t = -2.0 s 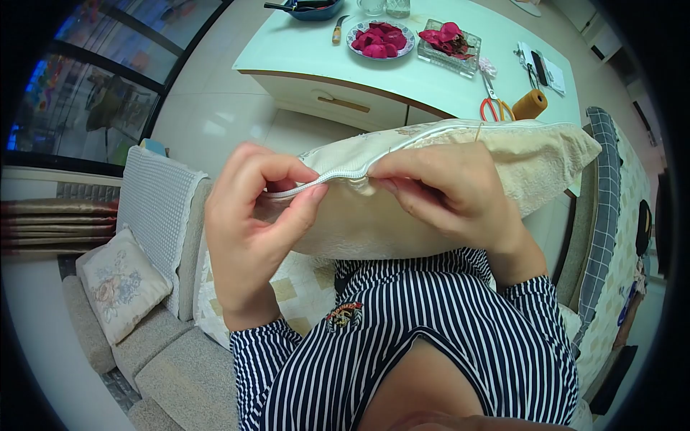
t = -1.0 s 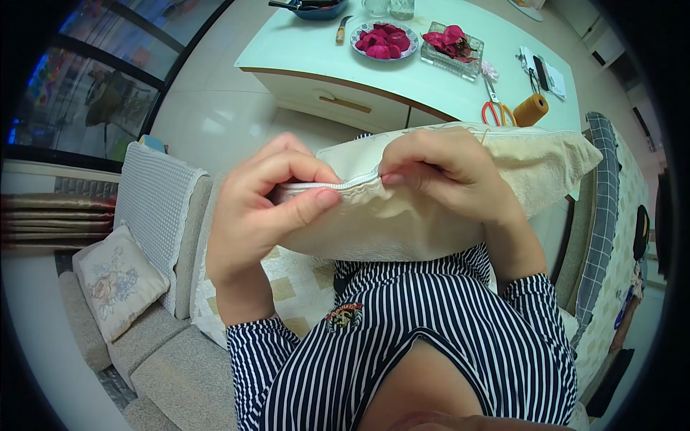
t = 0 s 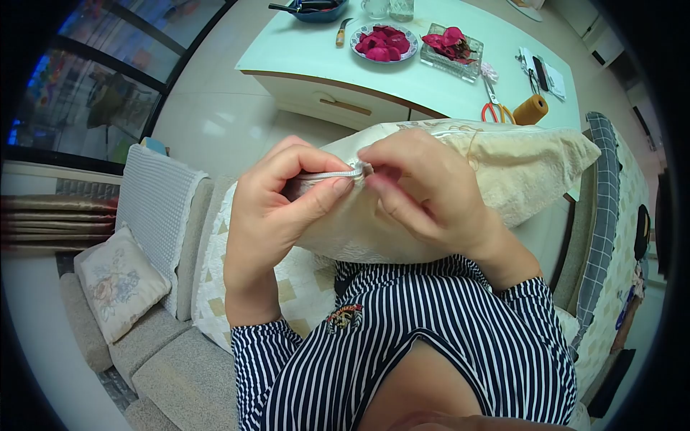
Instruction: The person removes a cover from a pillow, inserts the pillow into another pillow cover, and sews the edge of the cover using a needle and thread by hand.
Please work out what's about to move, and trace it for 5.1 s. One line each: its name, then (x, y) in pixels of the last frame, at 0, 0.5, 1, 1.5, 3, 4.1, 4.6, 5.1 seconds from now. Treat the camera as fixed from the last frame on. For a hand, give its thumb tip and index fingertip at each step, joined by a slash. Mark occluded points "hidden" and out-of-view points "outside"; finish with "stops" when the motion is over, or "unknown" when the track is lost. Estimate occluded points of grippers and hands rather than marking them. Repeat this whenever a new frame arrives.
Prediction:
cream pillow in zippered cover: (415, 196) (422, 194) (424, 194) (422, 192) (428, 194) (379, 202) (358, 202) (364, 203)
sewing needle with tan thread: (356, 172) (357, 176) (359, 180) (475, 120) (374, 151) hidden hidden (413, 106)
left hand: (347, 185)/(344, 174) (320, 183)/(316, 174) (322, 190)/(314, 181) (319, 195)/(312, 184) (334, 198)/(327, 183) (294, 202)/(247, 147) (247, 207)/(218, 150) (237, 206)/(217, 172)
right hand: (375, 183)/(364, 162) (552, 237)/(527, 248) (377, 202)/(366, 173) (487, 99)/(495, 95) (379, 192)/(378, 172) (359, 188)/(353, 167) (362, 185)/(359, 164) (371, 169)/(371, 148)

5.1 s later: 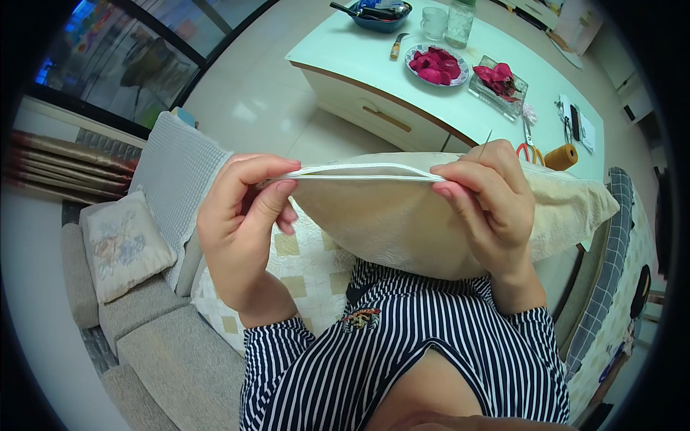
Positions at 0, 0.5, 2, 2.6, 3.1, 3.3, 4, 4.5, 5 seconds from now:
cream pillow in zippered cover: (431, 218) (453, 219) (458, 207) (456, 218) (456, 221) (454, 220) (458, 212) stops
sewing needle with tan thread: (486, 141) hidden (407, 185) (404, 196) (406, 195) (409, 191) (400, 187) (408, 184) (406, 184)
left hand: (306, 194)/(290, 156) (364, 193)/(354, 170) (376, 215)/(379, 188) (366, 194)/(361, 176) (374, 186)/(375, 174) (379, 179)/(382, 169) (384, 173)/(386, 168) (383, 171)/(388, 169) (379, 175)/(384, 176)
right hand: (437, 188)/(444, 170) (468, 184)/(467, 164) (427, 214)/(420, 181) (435, 206)/(418, 185) (438, 201)/(416, 195) (440, 199)/(417, 192) (417, 208)/(404, 184) (422, 206)/(416, 178) (428, 201)/(413, 180)

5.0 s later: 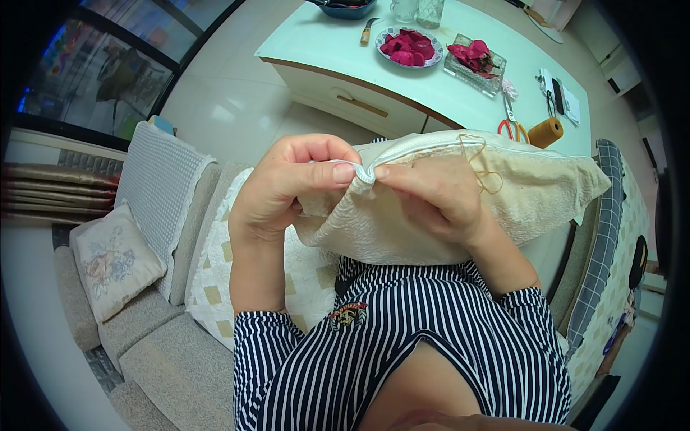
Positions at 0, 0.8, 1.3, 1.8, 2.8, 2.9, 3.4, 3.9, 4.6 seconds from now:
cream pillow in zippered cover: (431, 199) (433, 199) (433, 200) (432, 203) (438, 199) (434, 201) (434, 205) (433, 198) (445, 191)
sewing needle with tan thread: (373, 175) (376, 177) (378, 181) (351, 185) (368, 173) (369, 171) (375, 176) (380, 173) (357, 152)
left hand: (341, 168)/(349, 168) (350, 179)/(356, 176) (358, 179)/(363, 178) (327, 181)/(325, 171) (344, 191)/(338, 173) (335, 189)/(328, 172) (337, 181)/(340, 172) (340, 167)/(349, 163) (356, 159)/(354, 158)
right hand: (400, 190)/(378, 170) (392, 187)/(377, 173) (400, 189)/(379, 176) (386, 195)/(387, 177) (379, 179)/(385, 164) (383, 178)/(384, 161) (389, 177)/(383, 164) (398, 169)/(397, 160) (388, 172)/(386, 142)

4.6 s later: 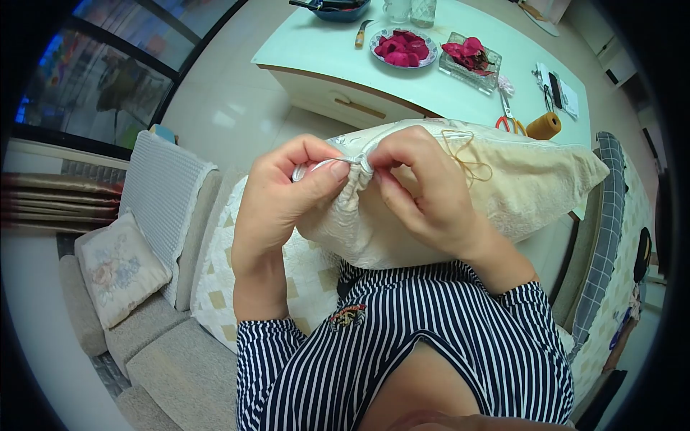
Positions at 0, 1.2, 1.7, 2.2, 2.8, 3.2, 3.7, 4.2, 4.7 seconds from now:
cream pillow in zippered cover: (433, 194) (433, 202) (431, 202) (438, 199) (427, 201) (424, 198) (414, 203) stops
sewing needle with tan thread: (345, 159) (435, 141) (454, 123) (364, 155) (516, 114) (466, 127) (295, 201) (301, 191) (301, 194)
left hand: (343, 166)/(342, 165) (301, 189)/(294, 181) (299, 190)/(291, 184) (303, 190)/(296, 183) (283, 190)/(276, 184) (281, 190)/(270, 177) (272, 200)/(265, 192) (283, 204)/(264, 195) (292, 217)/(278, 202)
right hand: (377, 177)/(372, 148) (452, 147)/(425, 117) (449, 119)/(458, 108) (360, 192)/(356, 167) (533, 88)/(533, 98) (483, 118)/(465, 84) (333, 220)/(324, 196) (336, 214)/(321, 191) (323, 212)/(313, 186)

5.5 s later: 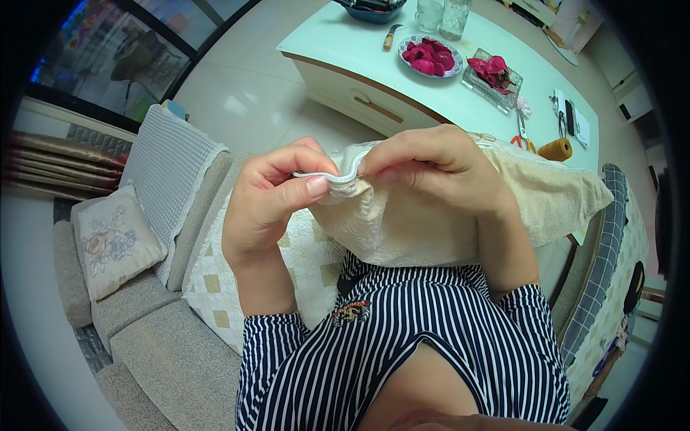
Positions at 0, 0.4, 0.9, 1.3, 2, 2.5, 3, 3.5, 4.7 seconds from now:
cream pillow in zippered cover: (444, 207) (444, 205) (441, 209) (444, 201) (450, 201) (444, 209) (448, 198) (464, 195) (472, 198)
sewing needle with tan thread: (356, 178) (362, 184) (365, 179) (367, 161) (343, 149) (371, 182) (338, 163) (356, 150) (358, 159)
left hand: (322, 186)/(335, 179) (339, 188)/(348, 182) (318, 173)/(310, 161) (326, 169)/(316, 156) (337, 180)/(331, 165) (321, 168)/(329, 160) (333, 162)/(341, 155) (342, 169)/(338, 162) (309, 176)/(310, 163)
right hand: (386, 178)/(367, 166) (377, 186)/(360, 170) (383, 184)/(367, 169) (388, 178)/(373, 158) (377, 176)/(367, 148) (386, 186)/(360, 174) (368, 192)/(360, 175) (377, 163)/(377, 145) (357, 184)/(357, 153)

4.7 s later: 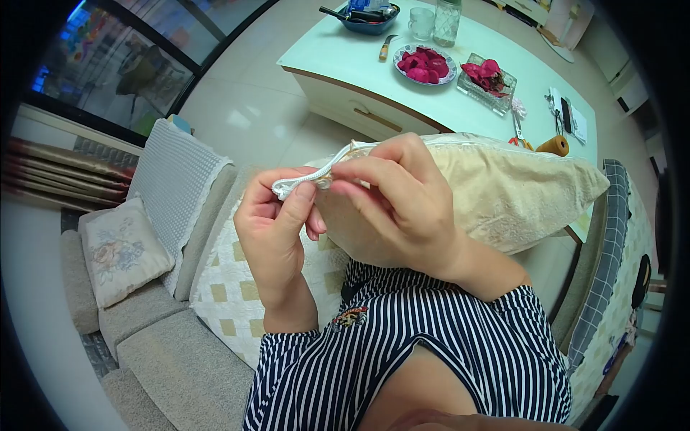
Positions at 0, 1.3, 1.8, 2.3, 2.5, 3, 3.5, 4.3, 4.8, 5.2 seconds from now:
cream pillow in zippered cover: (455, 196) (444, 188) (461, 192) (446, 187) (445, 187) (449, 193) (441, 192) (438, 193) stops
sewing needle with tan thread: (343, 165) (359, 302) (338, 170) (375, 296) (394, 272) (316, 176) (317, 173) (329, 178) (338, 185) (342, 191)
left hand: (301, 182)/(302, 172) (289, 157)/(290, 151) (316, 174)/(313, 162) (293, 159)/(296, 151) (283, 157)/(289, 148) (297, 178)/(303, 165) (307, 186)/(304, 164) (317, 181)/(301, 162) (297, 171)/(329, 181) (302, 170)/(335, 181)
right hand: (344, 188)/(340, 160) (377, 294)/(379, 283) (337, 189)/(348, 169) (388, 286)/(390, 279) (410, 279)/(403, 273) (357, 190)/(332, 170) (358, 188)/(329, 164) (350, 192)/(336, 173) (364, 191)/(340, 181) (357, 196)/(342, 187)

